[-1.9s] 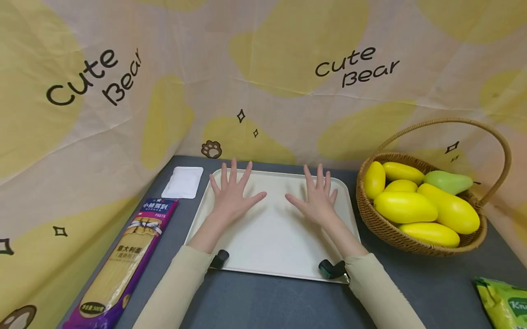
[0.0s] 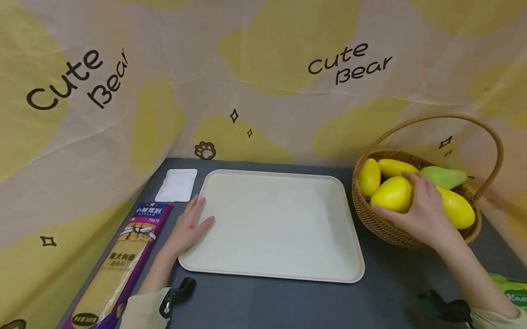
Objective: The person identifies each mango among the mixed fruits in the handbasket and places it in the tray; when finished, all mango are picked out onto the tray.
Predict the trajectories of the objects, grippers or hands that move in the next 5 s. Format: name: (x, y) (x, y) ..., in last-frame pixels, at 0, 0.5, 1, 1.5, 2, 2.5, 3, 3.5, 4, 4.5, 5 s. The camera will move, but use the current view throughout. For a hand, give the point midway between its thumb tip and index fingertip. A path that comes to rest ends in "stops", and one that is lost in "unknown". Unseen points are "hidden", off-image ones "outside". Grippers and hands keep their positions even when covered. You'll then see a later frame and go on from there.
yellow mango: (393, 196) (382, 189) (323, 192) (270, 201) (244, 195) (228, 191) stops
right hand: (389, 191) (379, 185) (318, 190) (265, 200) (239, 193) (222, 189) (219, 187) (219, 187) (219, 186) (237, 180) (273, 192)

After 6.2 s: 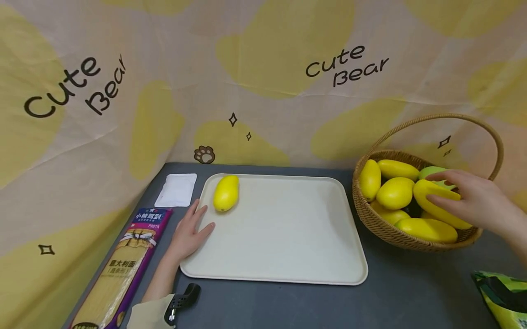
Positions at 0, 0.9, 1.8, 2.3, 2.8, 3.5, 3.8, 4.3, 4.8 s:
yellow mango: (442, 204) (441, 203) (373, 193) (312, 203) (278, 204) (263, 194) stops
right hand: (424, 189) (434, 197) (369, 187) (308, 195) (277, 195) (263, 186) stops

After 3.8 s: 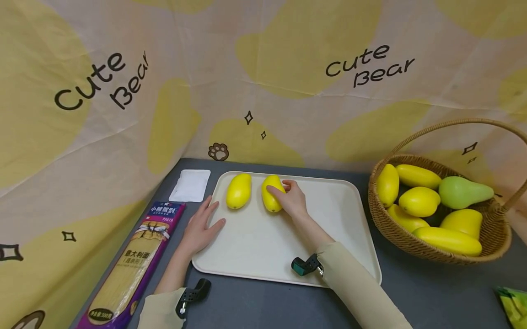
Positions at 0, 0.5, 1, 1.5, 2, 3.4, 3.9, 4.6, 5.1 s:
right hand: (273, 185) (271, 186) (274, 187) (275, 191) (276, 192) (390, 200) (421, 188) (413, 191) (409, 193)

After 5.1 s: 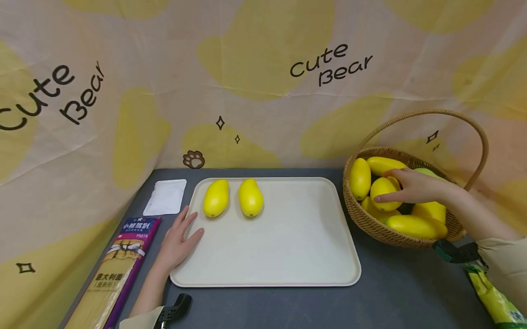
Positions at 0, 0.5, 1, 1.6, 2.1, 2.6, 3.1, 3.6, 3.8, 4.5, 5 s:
yellow mango: (385, 194) (384, 194) (383, 193) (374, 187) (348, 191) (308, 197) (292, 197) (283, 197) stops
right hand: (379, 187) (378, 188) (377, 187) (371, 181) (344, 185) (304, 194) (287, 195) (278, 194) stops

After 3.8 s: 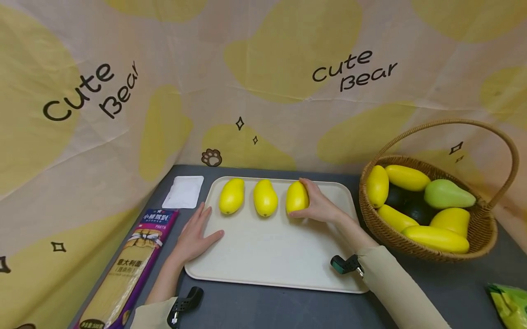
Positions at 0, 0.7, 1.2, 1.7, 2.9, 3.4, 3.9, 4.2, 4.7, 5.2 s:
right hand: (292, 196) (291, 195) (290, 195) (290, 195) (300, 192) (337, 193) (383, 173) (375, 175) (370, 184) (370, 189)

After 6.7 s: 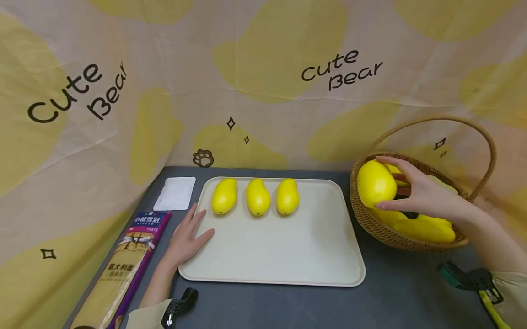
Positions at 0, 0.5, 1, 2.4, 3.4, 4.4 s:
yellow mango: (376, 185) (339, 200) (317, 207) (315, 199) stops
right hand: (376, 181) (337, 196) (316, 204) (309, 199) (311, 199) (352, 201)

